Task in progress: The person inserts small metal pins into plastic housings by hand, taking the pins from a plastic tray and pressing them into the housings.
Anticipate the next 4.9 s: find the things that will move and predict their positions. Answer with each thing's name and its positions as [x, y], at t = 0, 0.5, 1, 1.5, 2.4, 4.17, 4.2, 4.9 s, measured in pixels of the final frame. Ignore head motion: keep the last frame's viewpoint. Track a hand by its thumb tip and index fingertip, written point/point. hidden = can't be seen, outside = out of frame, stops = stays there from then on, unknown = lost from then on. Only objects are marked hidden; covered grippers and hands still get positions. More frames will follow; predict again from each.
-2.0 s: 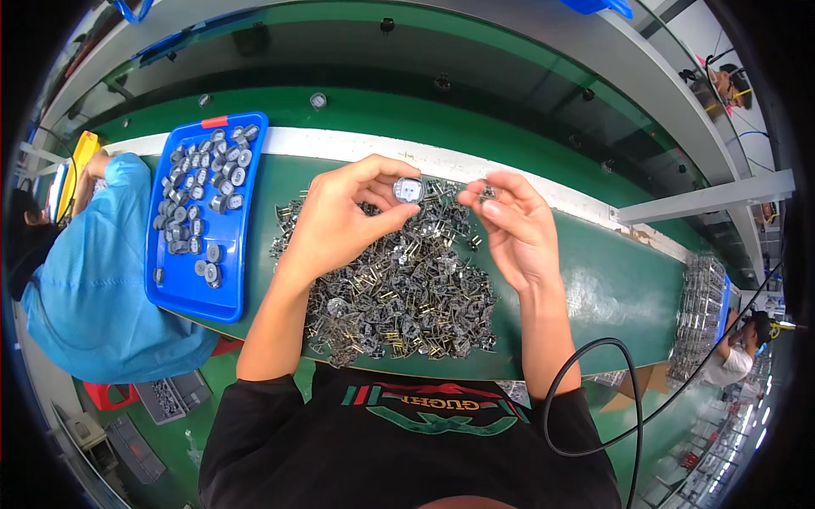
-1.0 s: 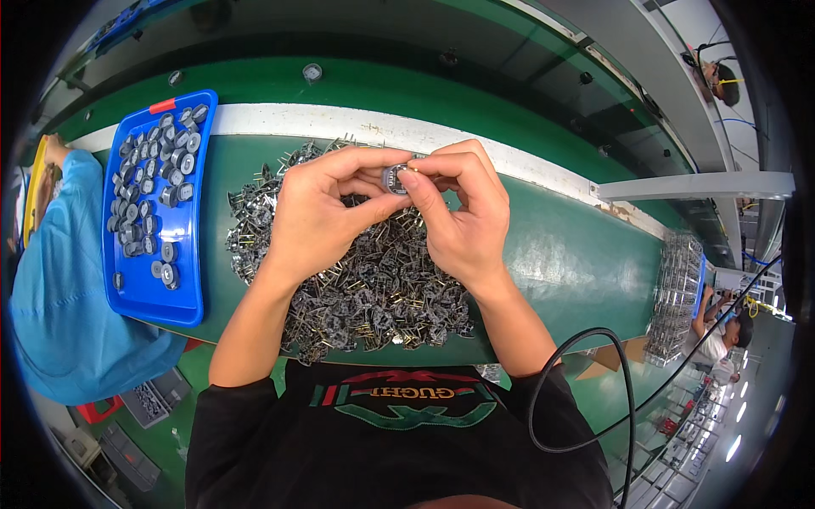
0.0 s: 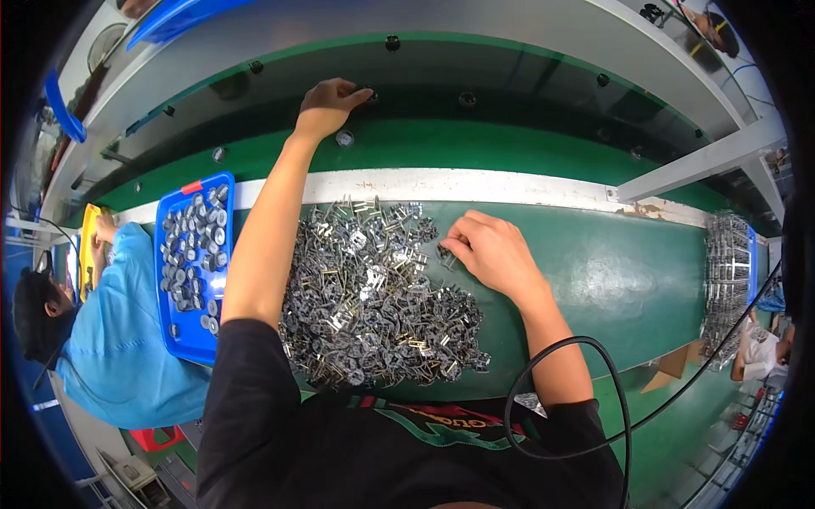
grey plastic housing: [345, 137] [366, 159] [412, 264] [404, 251] hidden hidden hidden hidden
metal pin insert: [446, 255] [459, 230] [401, 265] [402, 254] hidden hidden hidden hidden
grey plastic housing: [218, 154] [218, 154] [218, 154] [218, 154] hidden [394, 207] [386, 202] hidden
left hand: [365, 101]/[355, 94] [372, 176]/[371, 147] [410, 286]/[409, 247] [411, 273]/[414, 234] [301, 110]/[286, 107] [383, 246]/[375, 184] [373, 240]/[362, 180] [348, 337]/[279, 301]
right hand: [448, 243]/[461, 240] [469, 231]/[465, 218] [423, 260]/[408, 246] [427, 260]/[405, 244] [469, 270]/[470, 264] [403, 209]/[403, 204] [398, 197]/[399, 191] [455, 259]/[449, 199]

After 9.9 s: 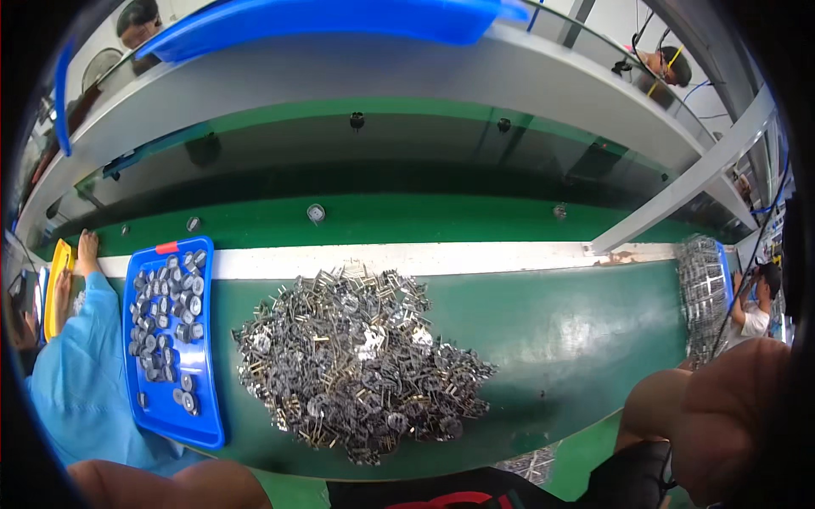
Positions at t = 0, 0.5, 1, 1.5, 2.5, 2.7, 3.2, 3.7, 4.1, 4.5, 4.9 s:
grey plastic housing: [316, 213] [316, 213] [316, 213] [316, 213] [381, 273] [392, 316] [404, 330] [406, 338] [397, 336] [334, 168] [354, 176]
metal pin insert: hidden hidden hidden hidden [479, 337] [478, 335] [423, 329] [410, 337] [399, 335] [336, 168] [354, 176]
grey plastic housing: [194, 225] [194, 225] [194, 225] [194, 225] [194, 225] [194, 225] [194, 225] [194, 225] [194, 225] [194, 225] [290, 265]

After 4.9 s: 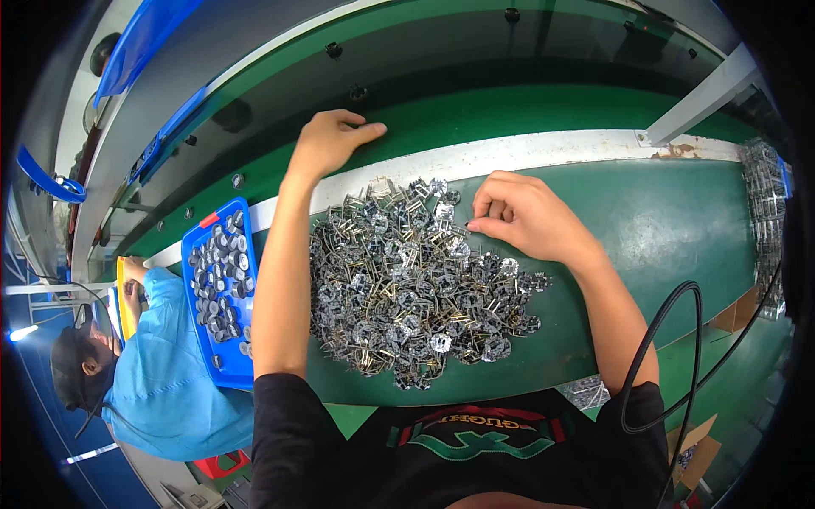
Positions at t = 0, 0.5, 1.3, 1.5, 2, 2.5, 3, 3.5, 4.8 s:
grey plastic housing: [311, 188] [411, 225] [437, 250] [440, 254] [442, 266] [432, 265] [362, 85] [378, 81] hidden
metal pin insert: hidden [457, 211] [456, 241] [455, 236] [440, 262] [434, 265] [363, 85] [378, 81] hidden
grey plastic housing: [238, 181] [238, 181] [238, 181] [238, 181] [238, 181] [238, 181] [294, 151] [329, 136] [416, 267]
left hand: [375, 124]/[355, 119] [417, 238]/[411, 194] [436, 272]/[432, 225] [438, 277]/[435, 228] [446, 288]/[446, 235] [430, 284]/[435, 237] [359, 86]/[357, 81] [337, 136]/[323, 121] [432, 301]/[417, 249]
right hand: [478, 225]/[486, 215] [472, 214]/[453, 200] [465, 252]/[456, 240] [469, 239]/[456, 230] [453, 273]/[443, 251] [450, 287]/[444, 272] [467, 200]/[467, 183] [469, 208]/[459, 190] [443, 261]/[446, 251]

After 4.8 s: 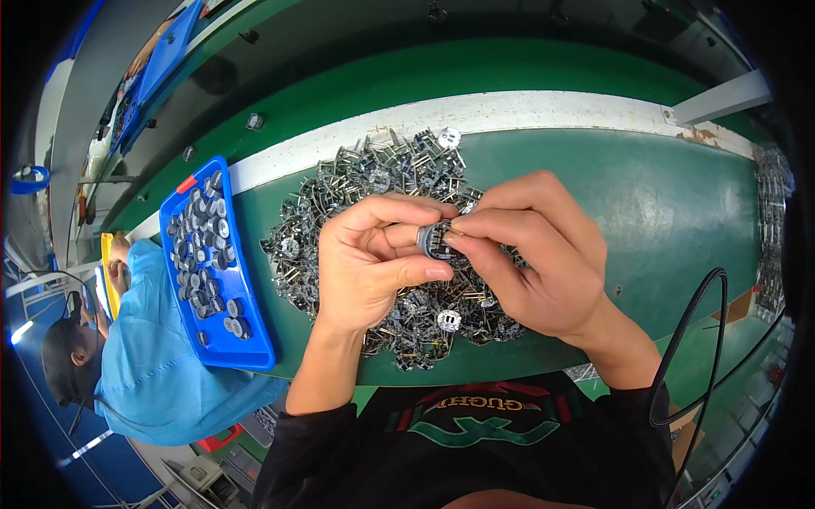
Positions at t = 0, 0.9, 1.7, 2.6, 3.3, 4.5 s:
grey plastic housing: [432, 239] [383, 145] [356, 35] hidden hidden hidden
metal pin insert: [443, 237] [384, 145] [356, 35] hidden hidden hidden
grey plastic housing: [255, 122] [255, 122] [297, 89] [400, 211] [423, 201] hidden
metal pin insert: hidden hidden [471, 150] [462, 207] [430, 208] hidden
left hand: [444, 278]/[429, 215] [380, 157]/[376, 130] [318, 93]/[307, 75] [417, 229]/[411, 165] [436, 236]/[421, 172] [297, 75]/[287, 62]
right hand: [462, 232]/[469, 220] [502, 183]/[484, 153] [486, 163]/[495, 160] [468, 217]/[471, 198] [450, 223]/[447, 208] [483, 192]/[482, 182]

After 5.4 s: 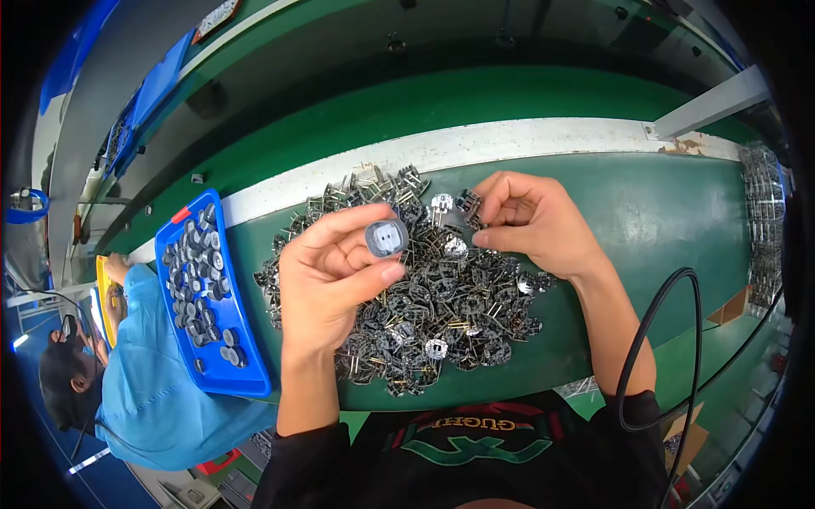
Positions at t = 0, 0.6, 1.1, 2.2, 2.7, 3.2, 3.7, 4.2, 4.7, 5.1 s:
grey plastic housing: [386, 238] [405, 239] [435, 257] [379, 184] [347, 71] hidden hidden hidden hidden hidden
metal pin insert: [472, 210] [491, 248] [463, 243] [378, 181] [348, 71] hidden hidden hidden hidden hidden
grey plastic housing: [197, 178] [197, 178] [197, 178] [197, 178] [197, 178] [265, 198] [341, 221] [432, 242] [487, 281] [500, 255]
metal pin insert: hidden hidden hidden hidden hidden hidden hidden [473, 224] [472, 270] [563, 167]
left hand: [393, 262]/[377, 201] [408, 261]/[400, 205] [436, 284]/[432, 225] [372, 196]/[365, 162] [346, 62]/[338, 62] [287, 129]/[279, 124] [329, 199]/[332, 175] [444, 264]/[427, 193] [464, 296]/[464, 241] [462, 267]/[465, 234]
right hand: [479, 240]/[484, 221] [489, 227]/[471, 227] [464, 257]/[464, 237] [515, 211]/[487, 186] [503, 206]/[495, 183] [506, 196]/[512, 195] [487, 188]/[496, 184] [480, 227]/[482, 208] [489, 259]/[483, 246] [572, 164]/[569, 142]

